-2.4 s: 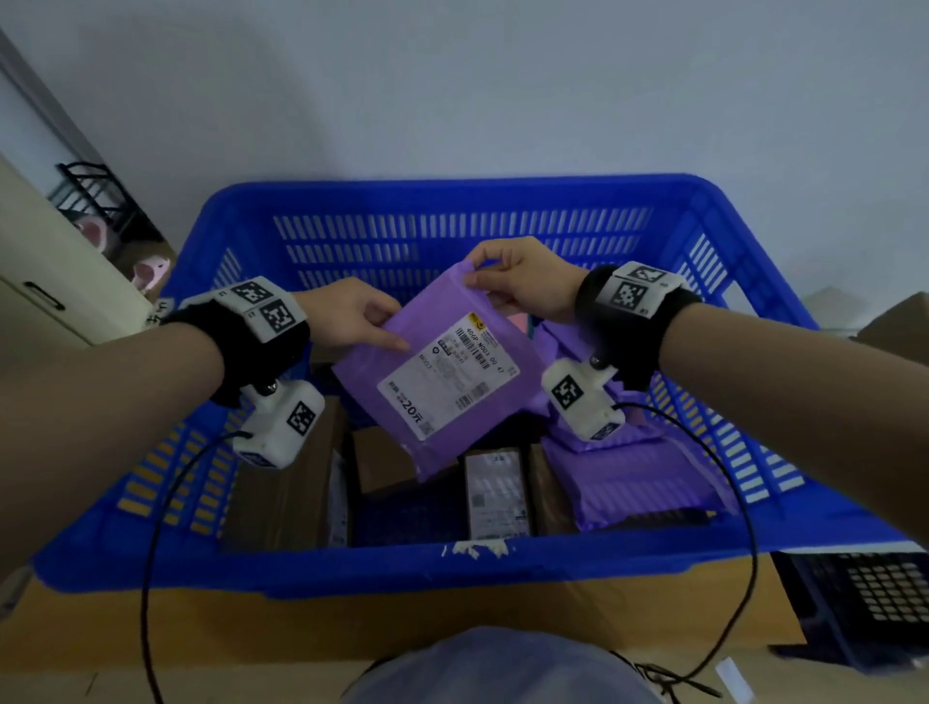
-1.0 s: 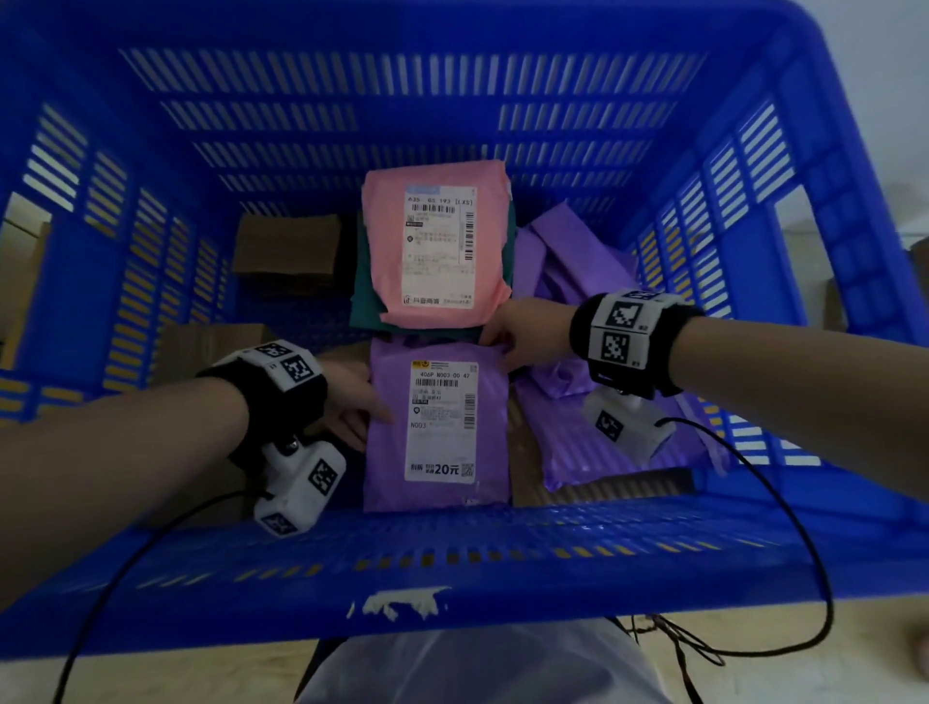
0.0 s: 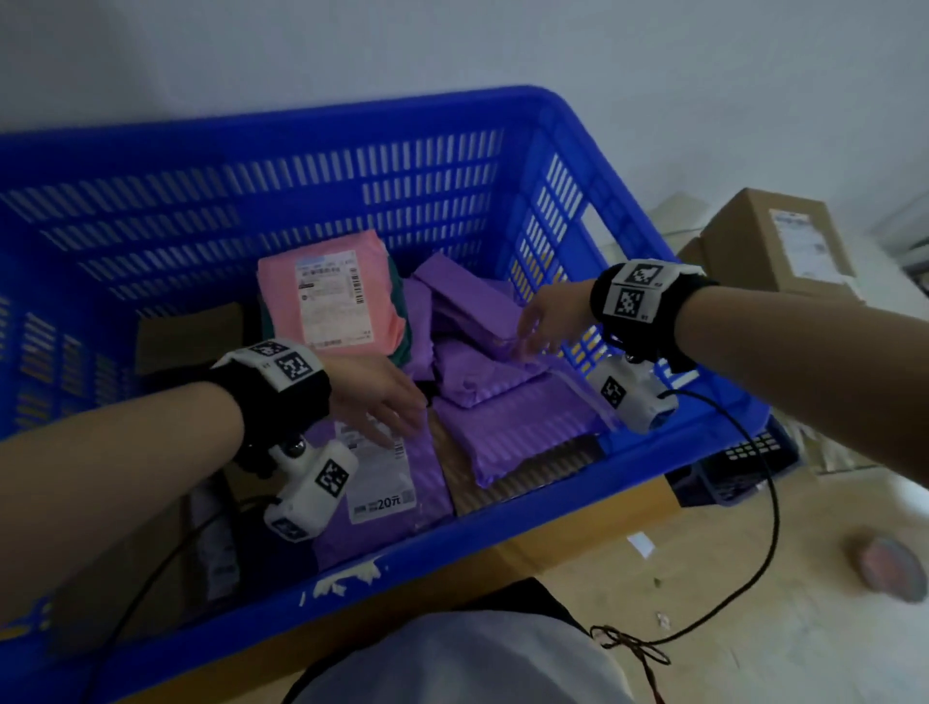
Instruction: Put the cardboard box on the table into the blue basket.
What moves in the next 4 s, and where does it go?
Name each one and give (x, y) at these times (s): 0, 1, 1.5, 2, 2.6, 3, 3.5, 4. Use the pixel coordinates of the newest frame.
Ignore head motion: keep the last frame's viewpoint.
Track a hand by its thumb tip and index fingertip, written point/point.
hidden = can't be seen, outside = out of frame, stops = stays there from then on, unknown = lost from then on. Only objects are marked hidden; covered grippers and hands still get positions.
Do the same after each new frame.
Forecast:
large purple mailer bag: (520, 418) (516, 413) (471, 349) (385, 298) (271, 337) (245, 311) (328, 388) (349, 439)
left hand: (421, 407)/(422, 416) (461, 420)/(462, 437) (411, 361)/(416, 391) (335, 302)/(334, 309) (260, 294)/(220, 292) (258, 234)/(241, 228) (259, 348)/(264, 345) (303, 393)/(303, 393)
right hand: (524, 353)/(526, 347) (557, 369)/(553, 364) (579, 308)/(527, 299) (449, 243)/(452, 233) (336, 233)/(328, 165) (307, 256)/(308, 239) (392, 349)/(390, 342) (384, 363)/(391, 351)

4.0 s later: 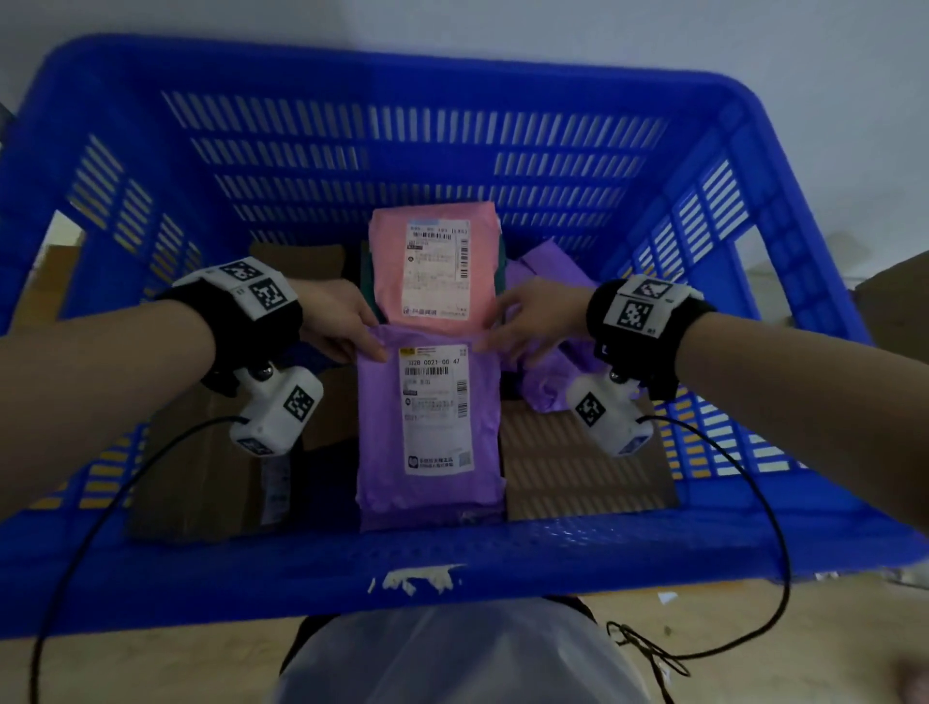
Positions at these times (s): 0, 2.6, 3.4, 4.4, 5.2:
cardboard box with torn sticker: (585, 464) (625, 371) outside outside outside
left hand: (390, 356)/(388, 356) (534, 303)/(504, 322) outside outside outside
right hand: (477, 348)/(484, 337) (664, 289)/(695, 312) outside/(692, 15) outside outside

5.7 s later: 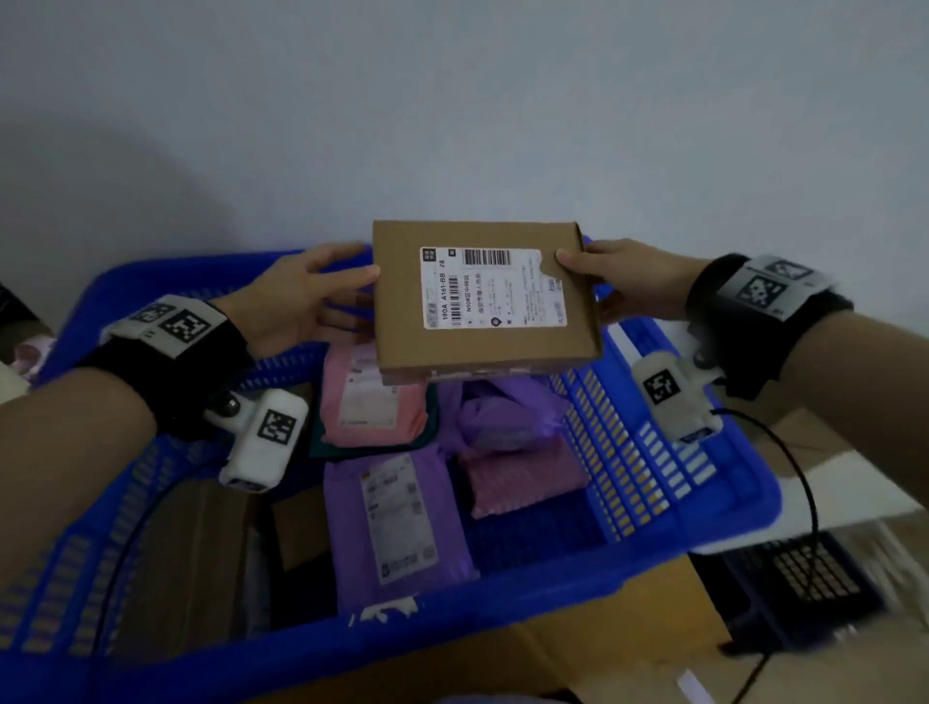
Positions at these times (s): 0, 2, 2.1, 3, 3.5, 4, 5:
cardboard box with torn sticker: (485, 298) (540, 522) stops
purple mailer bag with white label: (508, 421) (508, 421) (508, 421) (494, 403) (529, 361) (524, 370) (542, 518)
left hand: (385, 277)/(385, 254) (471, 518)/(471, 506) (469, 504)/(467, 494) (477, 414)/(470, 397) (471, 383)/(459, 355) (458, 372)/(459, 369) (468, 498)/(474, 484)

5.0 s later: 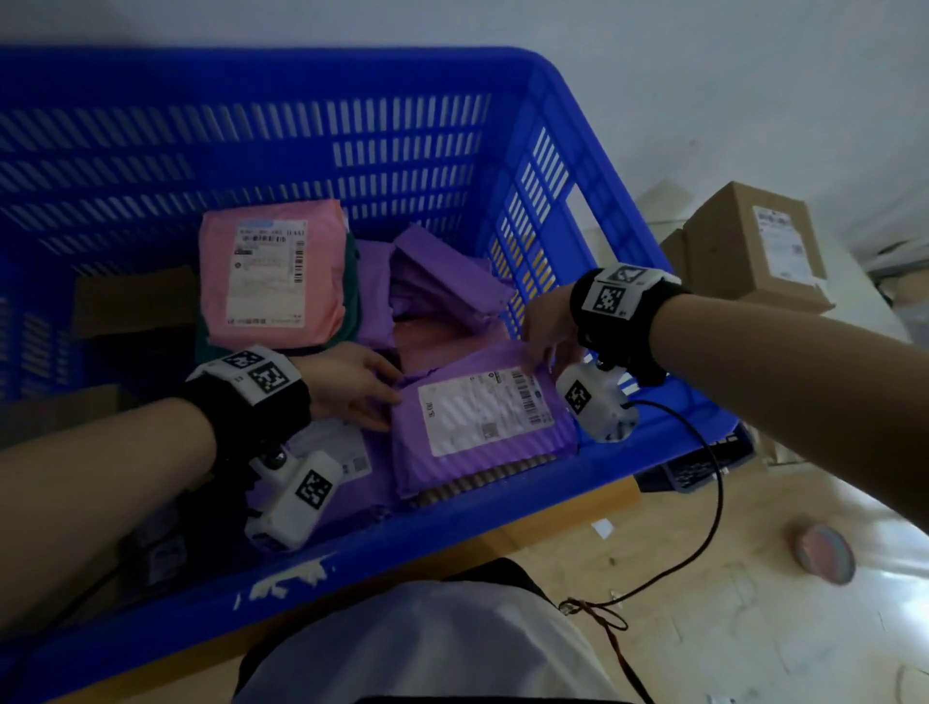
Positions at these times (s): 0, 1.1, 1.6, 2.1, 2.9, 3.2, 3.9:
folded purple mailer bag: (450, 276) (456, 253) (455, 254) (462, 199) (395, 125) (396, 184) (470, 362)
left hand: (399, 402)/(405, 385) (419, 241)/(418, 233) (406, 242)/(409, 247) (400, 178)/(417, 178) (293, 165)/(277, 102) (293, 164)/(293, 160) (392, 343)/(393, 351)
right hand: (531, 372)/(539, 365) (488, 291)/(495, 297) (474, 282)/(481, 288) (496, 203)/(523, 224) (490, 146)/(487, 140) (485, 149)/(476, 146) (521, 324)/(522, 321)

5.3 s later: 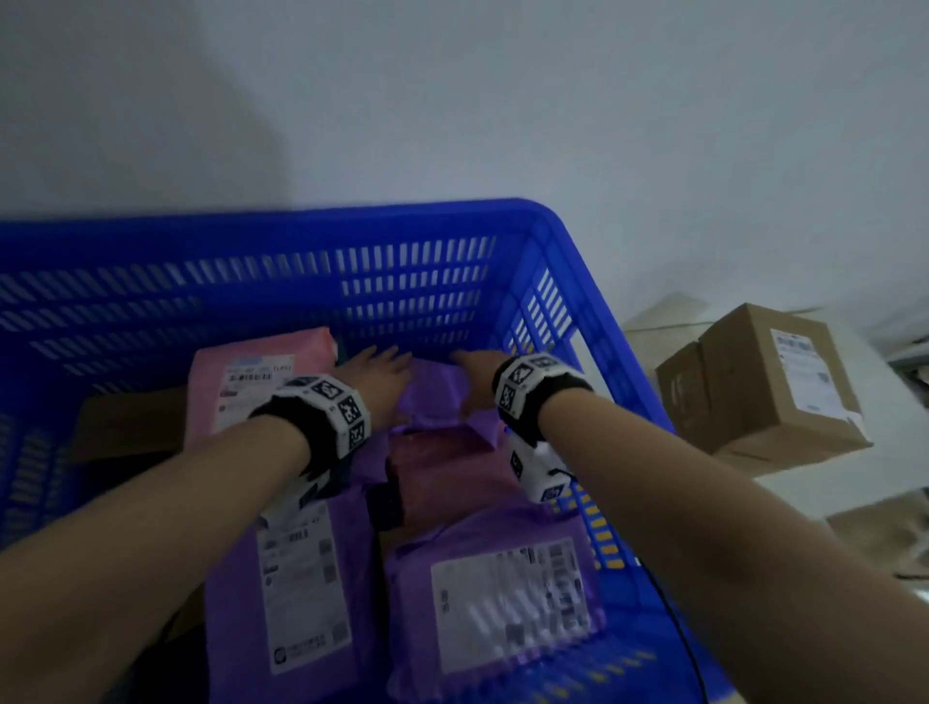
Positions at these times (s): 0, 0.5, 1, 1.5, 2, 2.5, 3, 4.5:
small purple mailer bag: (438, 395) (439, 395) (444, 375) (467, 354) (437, 362) (380, 389) (362, 485) (396, 322)
left hand: (416, 412)/(416, 360) (427, 417)/(431, 362) (426, 407)/(427, 372) (411, 380)/(440, 303) (371, 344)/(390, 280) (308, 354)/(314, 327) (358, 452)/(369, 420) (287, 271)/(322, 318)
right hand: (452, 419)/(454, 368) (463, 415)/(458, 360) (445, 392)/(463, 352) (461, 358)/(497, 342) (452, 362)/(476, 365) (449, 366)/(439, 345) (395, 430)/(396, 401) (447, 345)/(462, 311)

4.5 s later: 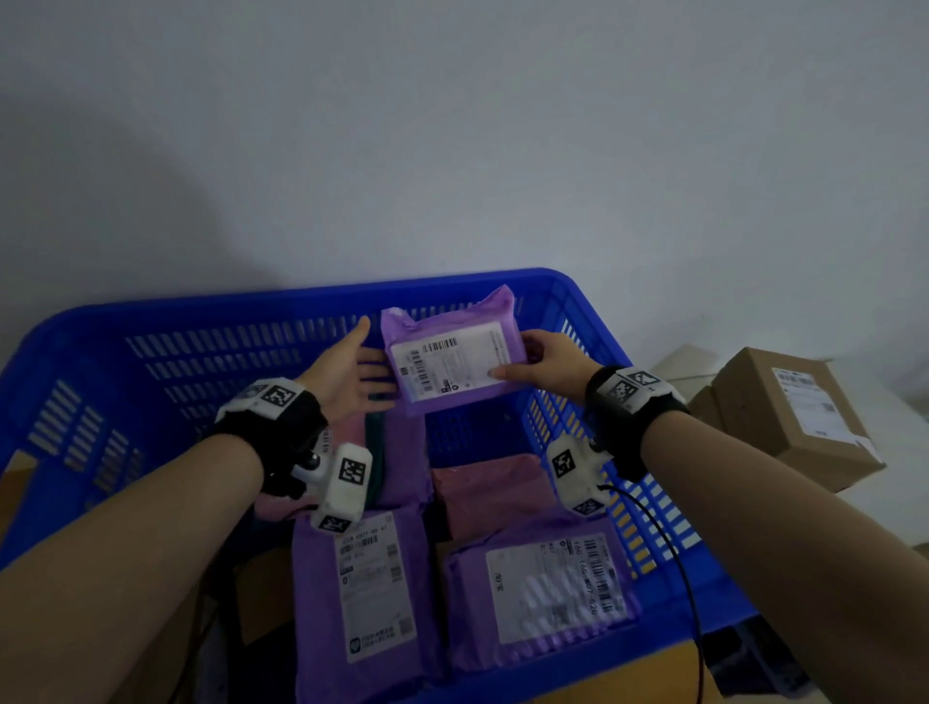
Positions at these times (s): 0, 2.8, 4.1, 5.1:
small purple mailer bag: (453, 356) (480, 437) stops
small pink mailer bag: (496, 494) (491, 486) (481, 372) (503, 392)
left hand: (376, 319)/(394, 358) (473, 472)/(479, 490) (403, 368)/(431, 394) (439, 395)/(449, 396)
right hand: (491, 373)/(501, 350) (504, 478)/(525, 475) (556, 314)/(554, 345) (518, 376)/(541, 361)

